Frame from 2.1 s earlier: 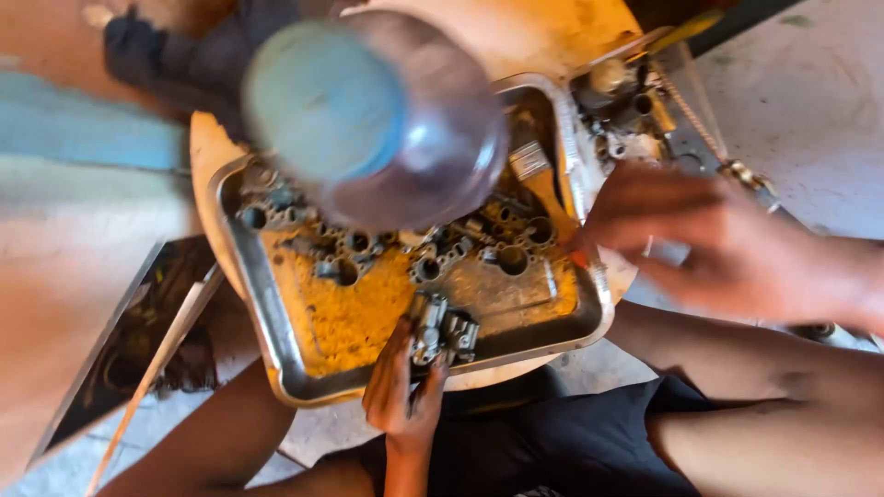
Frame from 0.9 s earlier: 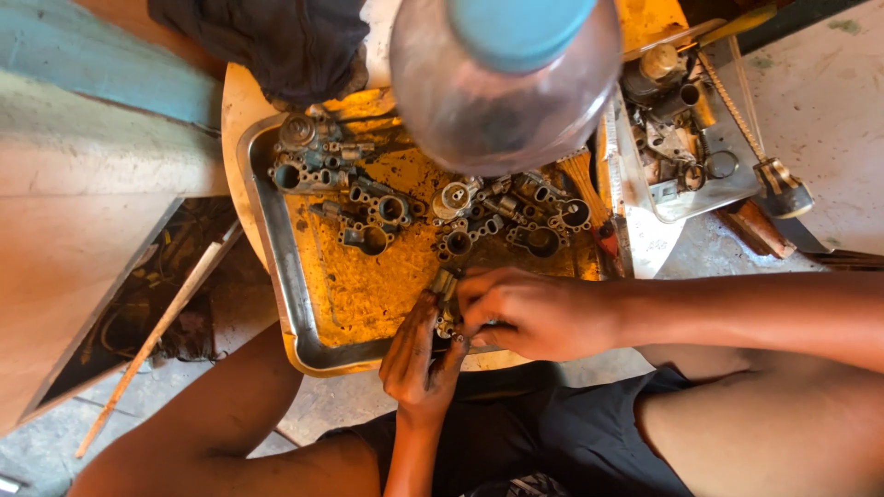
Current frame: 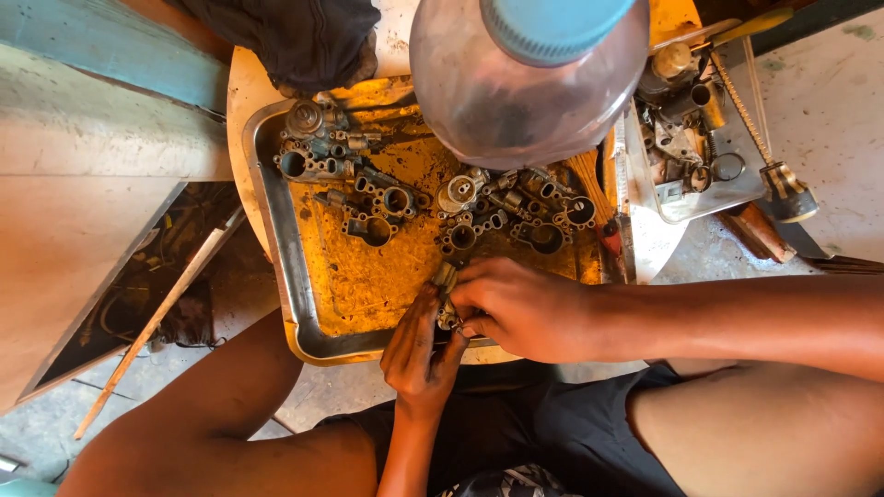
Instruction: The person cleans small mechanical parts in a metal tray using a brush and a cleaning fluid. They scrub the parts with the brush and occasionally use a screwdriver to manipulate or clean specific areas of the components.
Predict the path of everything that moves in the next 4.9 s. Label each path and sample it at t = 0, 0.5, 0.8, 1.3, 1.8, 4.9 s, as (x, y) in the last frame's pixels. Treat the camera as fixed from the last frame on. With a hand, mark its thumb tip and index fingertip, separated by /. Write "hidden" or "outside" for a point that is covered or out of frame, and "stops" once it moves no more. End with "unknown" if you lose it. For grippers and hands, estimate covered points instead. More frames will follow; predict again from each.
left hand: (462, 332)/(435, 302) (465, 329)/(436, 303) (462, 333)/(435, 303) (464, 334)/(436, 304) (465, 328)/(436, 306) (678, 288)/(674, 251)
right hand: (467, 335)/(469, 332) (502, 339)/(476, 326) (470, 332)/(469, 326) (484, 335)/(482, 334) (466, 349)/(472, 336) (732, 155)/(706, 152)

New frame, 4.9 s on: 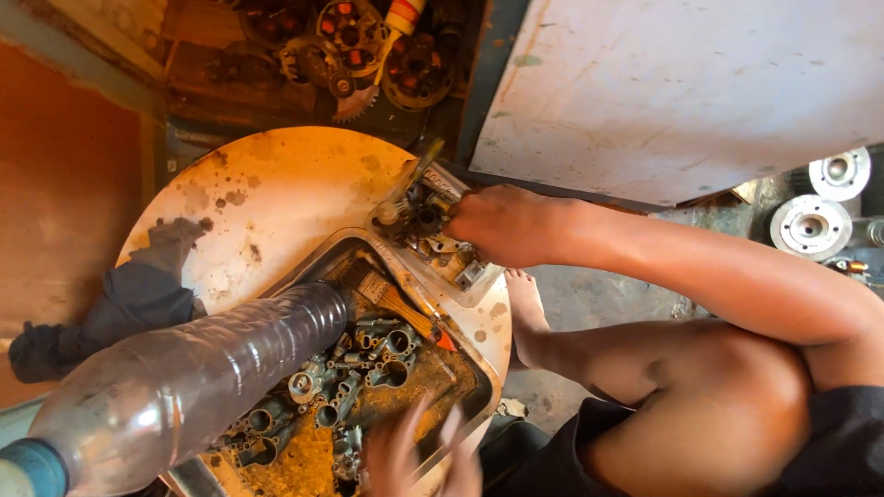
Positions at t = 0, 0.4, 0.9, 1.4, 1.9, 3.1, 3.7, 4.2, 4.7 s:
long screwdriver with yellow and black handle: hidden hidden (513, 238) (505, 228) (503, 229) hidden (495, 232) stops
left hand: (476, 381)/(451, 359) (493, 300)/(484, 283) (502, 294)/(487, 272) (459, 257)/(451, 259) (457, 267)/(455, 252) (466, 280)/(463, 272) (356, 491)/(322, 490) outside/(306, 468) (350, 495)/(324, 477)
right hand: (486, 236)/(474, 240) (476, 256)/(468, 254) (472, 214)/(463, 208) (457, 196)/(447, 191) (473, 228)/(438, 204) (453, 264)/(439, 264) (361, 473)/(370, 477) (355, 468)/(339, 457) outside

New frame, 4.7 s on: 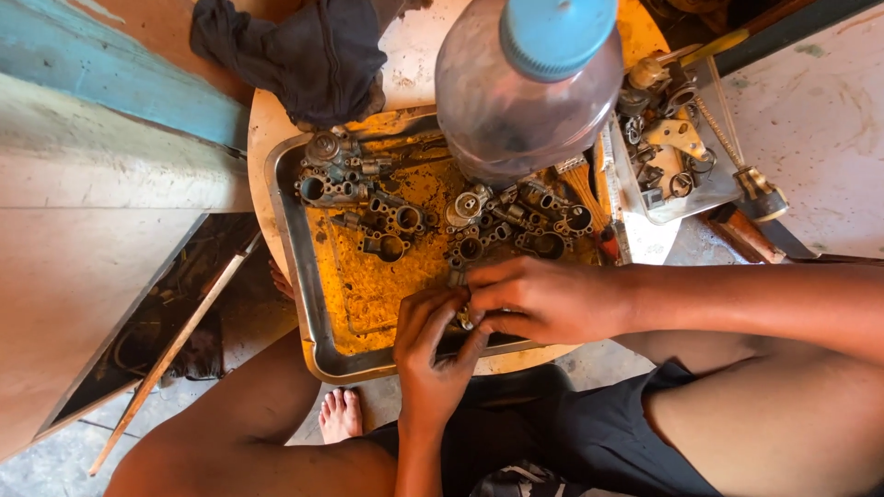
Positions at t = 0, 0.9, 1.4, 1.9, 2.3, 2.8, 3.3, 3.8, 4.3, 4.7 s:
left hand: (489, 321)/(467, 295) (495, 328)/(458, 301) (500, 330)/(449, 292) (479, 327)/(455, 306) (477, 328)/(459, 310) (479, 336)/(465, 317) (469, 327)/(457, 315) (468, 328)/(454, 306) (463, 344)/(455, 332) (461, 347)/(453, 326)
right hand: (480, 332)/(482, 331) (483, 312)/(477, 305) (476, 298)/(470, 295) (468, 308)/(469, 307) (468, 314)/(465, 308) (501, 307)/(479, 305) (593, 364)/(557, 359) (497, 312)/(481, 316) (473, 328)/(478, 331) (462, 323)/(474, 325)

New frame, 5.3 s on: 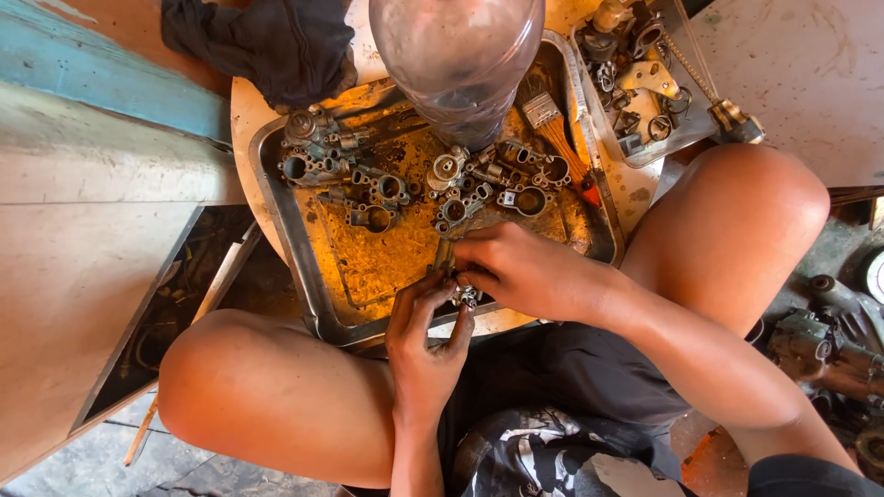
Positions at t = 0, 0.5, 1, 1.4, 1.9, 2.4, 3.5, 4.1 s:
small metal carburetor body: (459, 282) (456, 285) (455, 282) (449, 282) (440, 280) (443, 275) (447, 274) (451, 274)
left hand: (463, 305)/(454, 286) (463, 306)/(452, 294) (458, 297)/(452, 282) (465, 293)/(449, 272) (469, 291)/(448, 272) (466, 291)/(448, 271) (464, 289)/(445, 269) (462, 292)/(449, 264)
right hand: (456, 279)/(472, 282) (449, 268)/(467, 273) (451, 255)/(472, 264) (452, 261)/(473, 266) (471, 282)/(474, 286) (475, 287)/(476, 293) (477, 285)/(474, 293) (472, 291)/(484, 292)

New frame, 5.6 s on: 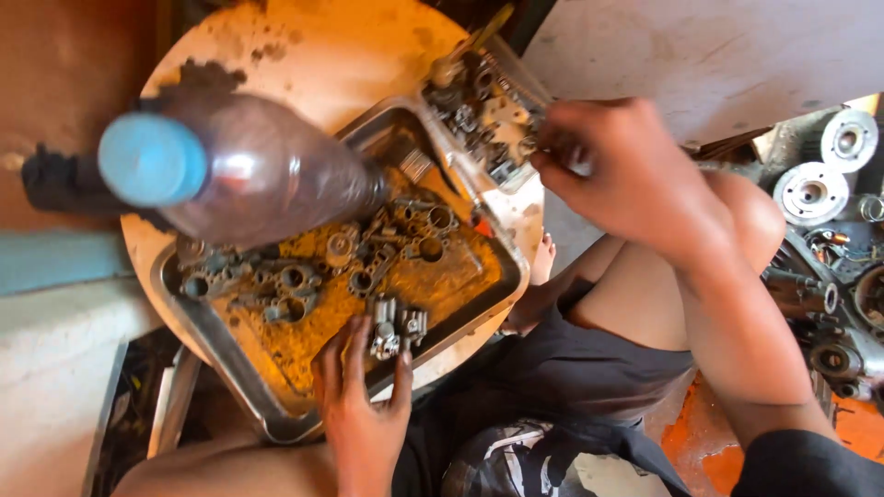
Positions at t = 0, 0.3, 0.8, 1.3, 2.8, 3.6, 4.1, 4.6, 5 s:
small metal carburetor body: (396, 329) (388, 322) (388, 322) (388, 322) (388, 322) (388, 322) (382, 331) stops
long screwdriver with yellow and black handle: hidden hidden (515, 93) (520, 89) (519, 101) (533, 108) (545, 113) stops
left hand: (400, 360)/(364, 320) (498, 277)/(474, 231) (477, 140)/(481, 136) (469, 143)/(472, 153) (469, 138)/(482, 127) (472, 211)/(442, 189) (398, 360)/(368, 335) (380, 363)/(366, 339) (376, 364)/(363, 345)
right hand: (542, 158)/(539, 157) (550, 131)/(539, 135) (531, 144)/(523, 141) (533, 145)/(529, 145) (522, 156)/(520, 157) (509, 191)/(511, 190) (395, 354)/(396, 357) (385, 354)/(389, 357) (386, 363)/(387, 362)

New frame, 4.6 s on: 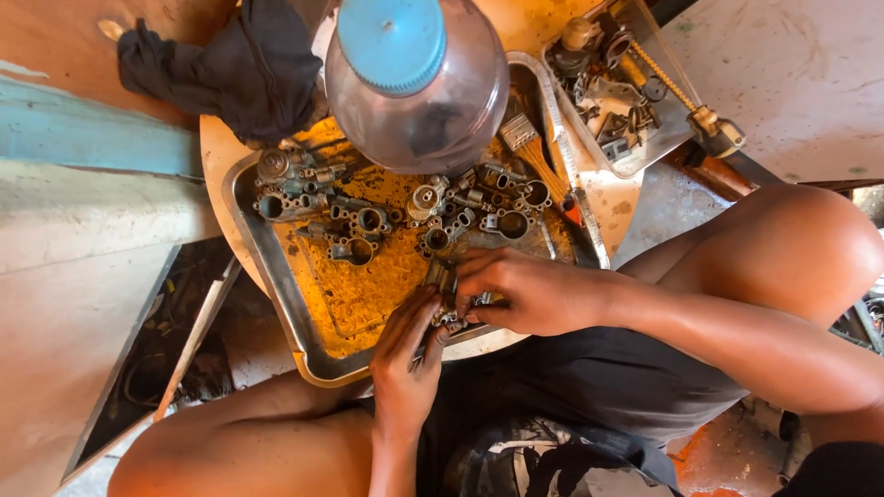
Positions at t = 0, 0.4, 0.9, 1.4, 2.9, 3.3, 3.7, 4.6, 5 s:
left hand: (443, 326)/(437, 298) (437, 326)/(430, 304) (426, 325)/(426, 301) (427, 325)/(430, 299) (434, 326)/(424, 300) (436, 325)/(425, 299) (439, 328)/(427, 302) (439, 328)/(425, 306) (446, 327)/(406, 297)
right hand: (462, 319)/(464, 322) (458, 328)/(458, 327) (444, 321)/(446, 320) (451, 314)/(441, 303) (442, 325)/(435, 312) (450, 325)/(442, 314) (448, 322)/(436, 312) (455, 328)/(437, 303) (467, 326)/(443, 311)

